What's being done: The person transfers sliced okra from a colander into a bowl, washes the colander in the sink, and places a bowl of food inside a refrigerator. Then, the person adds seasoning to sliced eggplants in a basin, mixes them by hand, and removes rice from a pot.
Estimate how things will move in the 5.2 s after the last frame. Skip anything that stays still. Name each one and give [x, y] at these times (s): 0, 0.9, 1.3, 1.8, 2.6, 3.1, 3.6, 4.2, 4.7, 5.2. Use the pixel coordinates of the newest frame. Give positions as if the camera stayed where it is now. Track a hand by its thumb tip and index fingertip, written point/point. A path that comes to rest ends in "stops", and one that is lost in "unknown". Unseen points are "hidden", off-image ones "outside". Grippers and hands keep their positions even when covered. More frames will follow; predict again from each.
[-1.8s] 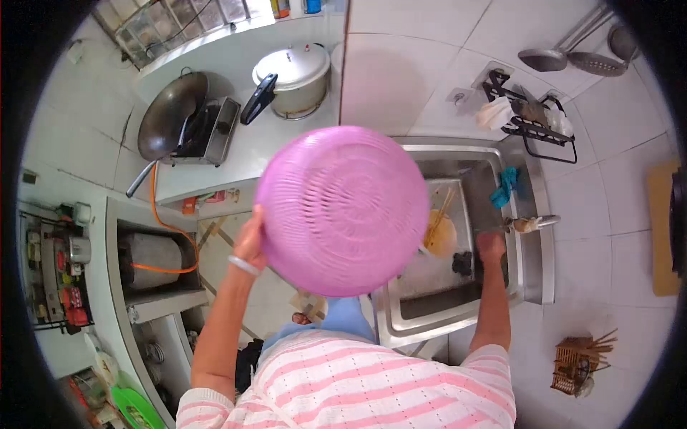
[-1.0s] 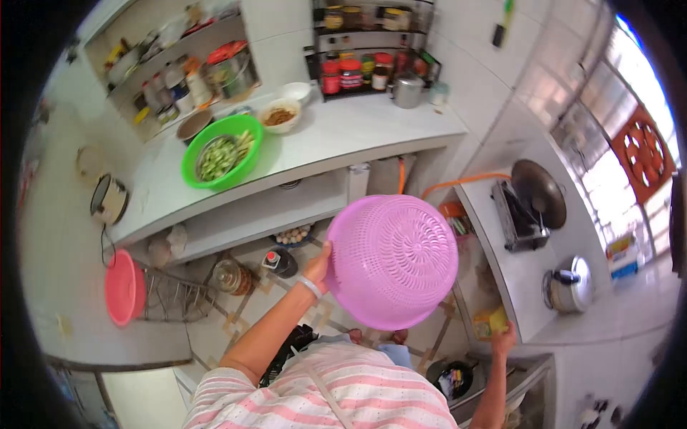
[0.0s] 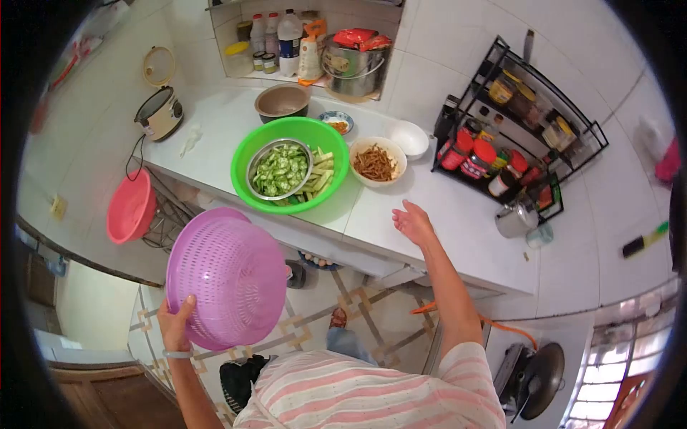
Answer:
purple plastic colander: [227, 279] [184, 163] [212, 142] [221, 149] [221, 149] [221, 149] [221, 149] hidden hidden hidden
white bowl of marinated meat strips: [378, 162] [380, 194] [346, 198] [201, 199] [82, 350] [65, 350] hidden hidden [34, 225] [37, 195]
left hand: [191, 299]/[184, 290] [173, 183]/[164, 170] [195, 169]/[196, 155] [172, 216]/[193, 207] [84, 368]/[88, 358] [68, 364]/[71, 357] unknown
right hand: [405, 202]/[402, 203] [393, 215]/[389, 210] [365, 226]/[368, 217] [228, 214]/[234, 204] [164, 314]/[166, 311] [136, 304]/[133, 299] [84, 299]/[84, 299] [62, 267]/[63, 264] [69, 225]/[69, 224] [68, 180]/[69, 179]

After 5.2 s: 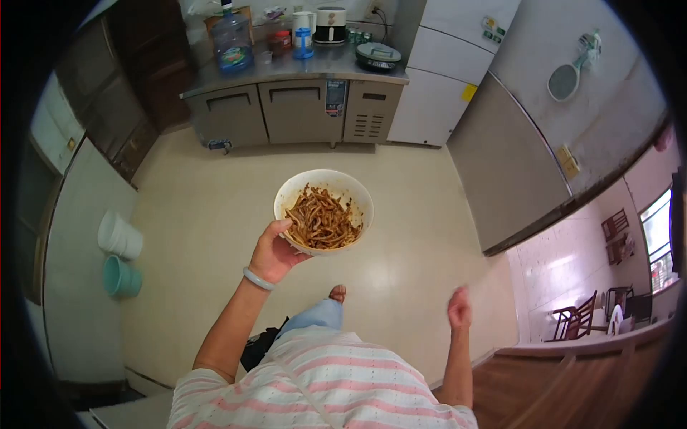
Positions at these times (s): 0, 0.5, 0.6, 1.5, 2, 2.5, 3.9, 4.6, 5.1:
white bowl of marinated meat strips: [323, 211] [382, 80] [395, 68] [403, 21] [421, 13] [461, 7] outside hidden hidden
white upper refrigerator door: [467, 21] [467, 21] [467, 21] outside outside [505, 21] [509, 17] outside [450, 5]
left hand: [286, 220]/[304, 213] [360, 85]/[366, 93] [376, 72]/[380, 79] [393, 24]/[392, 28] [411, 13]/[411, 16] [455, 7]/[455, 9] [480, 14]/[475, 5] [411, 63]/[406, 61] [407, 84]/[402, 85]
right hand: [450, 298]/[449, 290] [461, 206]/[462, 205] [468, 170]/[469, 170] [426, 8]/[426, 5] [436, 12]/[437, 11] [497, 37]/[507, 35] [500, 37]/[504, 33] [438, 12]/[438, 7] [422, 18]/[421, 14]

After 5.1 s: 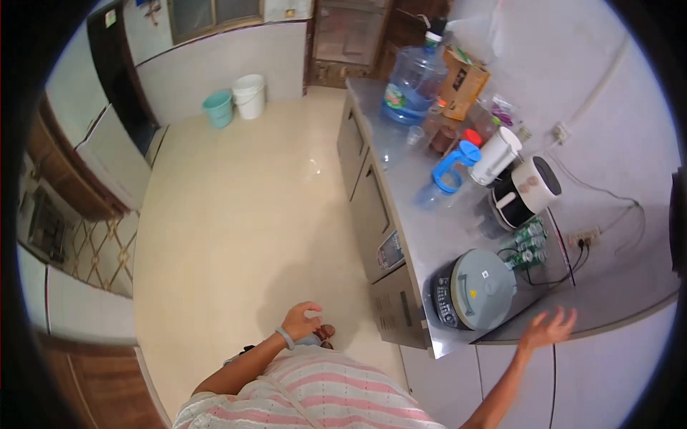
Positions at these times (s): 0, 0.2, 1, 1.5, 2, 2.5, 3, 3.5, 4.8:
left hand: [320, 319]/[319, 311] [308, 333]/[307, 325] [163, 291]/[161, 287] [130, 255]/[131, 254] [96, 230]/[97, 229] [72, 221]/[71, 222] [61, 221]/[60, 222] [48, 232]/[46, 237] unknown
right hand: [554, 313]/[562, 306] [445, 288]/[442, 286] [273, 282]/[274, 272] [229, 236]/[229, 236] [123, 191]/[122, 193] [115, 191]/[114, 193] [98, 197]/[98, 198] [56, 214]/[56, 215] [42, 256]/[41, 256]

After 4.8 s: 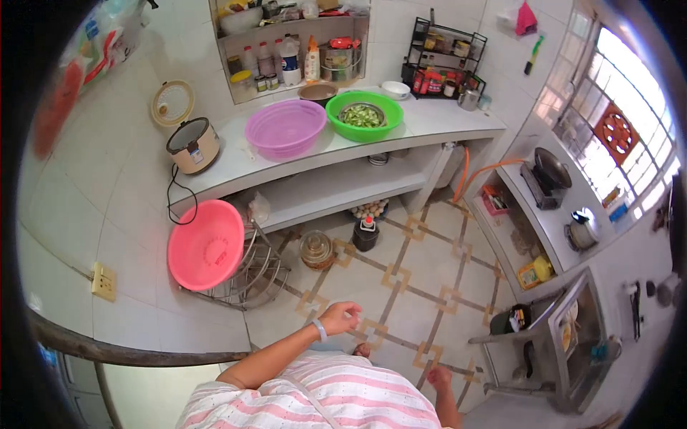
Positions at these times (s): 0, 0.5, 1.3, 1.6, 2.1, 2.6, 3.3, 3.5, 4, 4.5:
purple plastic colander: [286, 128] [286, 128] [289, 128] [305, 94] [366, 77] [283, 98] [277, 129] stops
steel bowl of sliced okra: [362, 116] [362, 116] [362, 116] [362, 116] [362, 116] [368, 120] [387, 90] [410, 93] [415, 106] [418, 115]
left hand: [358, 321]/[360, 313] [332, 191]/[332, 198] [300, 133]/[299, 136] [319, 106]/[309, 105] [368, 80]/[367, 79] [315, 100]/[310, 102] [299, 125]/[301, 130] [315, 121]/[314, 133] [367, 113]/[366, 118] [421, 118]/[419, 124]
right hand: [434, 368]/[434, 370] [422, 234]/[421, 234] [413, 148]/[411, 151] [393, 95]/[392, 95] [393, 90]/[390, 84] [390, 107]/[387, 108] [403, 89]/[402, 92] [417, 95]/[416, 97] [428, 104]/[425, 108] [483, 103]/[482, 103]

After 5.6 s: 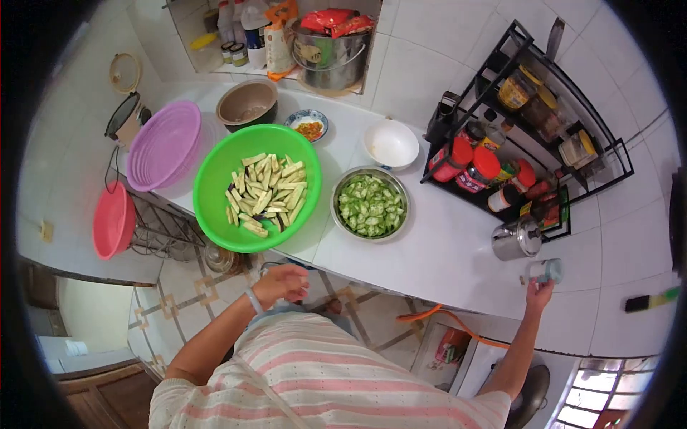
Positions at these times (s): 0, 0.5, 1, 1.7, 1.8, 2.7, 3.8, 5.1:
glass seasoning jar with blue-gray lid: [544, 271] [428, 260] [291, 191] [222, 225] [215, 223] [199, 216] [194, 225] [184, 230]
small white spoon: hidden hidden hidden hidden hidden hidden [216, 199] [195, 215]
left hand: [304, 279]/[306, 276] [394, 287]/[392, 280] [251, 204]/[259, 216] [181, 207]/[190, 207] [176, 208]/[183, 207] [166, 200]/[173, 197] [162, 217]/[167, 212] [153, 222]/[158, 222]
right hand: [541, 278]/[545, 275] [423, 283]/[413, 276] [250, 240]/[256, 218] [206, 236]/[216, 233] [203, 238]/[214, 237] [201, 221]/[202, 219] [216, 196]/[220, 201] [193, 212]/[194, 212]

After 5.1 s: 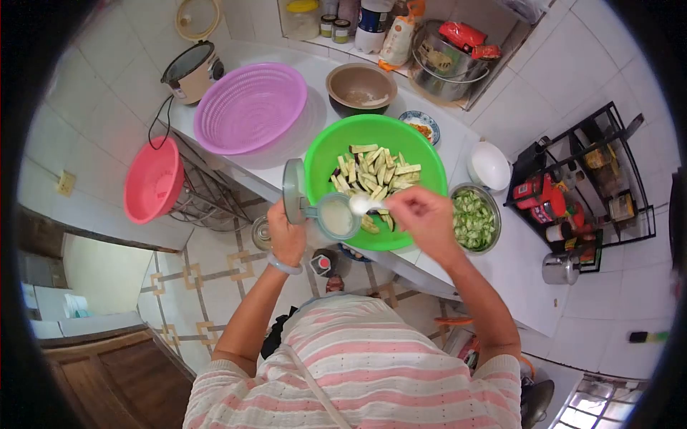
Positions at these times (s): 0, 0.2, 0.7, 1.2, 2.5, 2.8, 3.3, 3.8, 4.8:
glass seasoning jar with blue-gray lid: [337, 217] [345, 217] [332, 216] [383, 217] [561, 265] [563, 256] stops
small white spoon: [368, 204] [353, 225] [396, 177] [407, 224] [565, 264] [567, 255] stops
lidded steel oil pot: [560, 268] [560, 268] [560, 268] [560, 268] [560, 268] [560, 268] [573, 262] [584, 277] [592, 277]
left hand: [301, 201]/[305, 202] [311, 196]/[318, 195] [298, 196]/[304, 195] [352, 196]/[354, 200] [522, 270]/[520, 270] [516, 273]/[513, 272] [515, 275]/[511, 275] [510, 278]/[508, 277] [500, 276]/[496, 275]
right hand: [392, 205]/[392, 204] [365, 225]/[366, 222] [415, 181]/[415, 183] [422, 215]/[421, 207] [552, 269]/[565, 264] [560, 259]/[566, 256] [576, 250]/[571, 250] [579, 270]/[573, 271] [576, 240]/[573, 233]

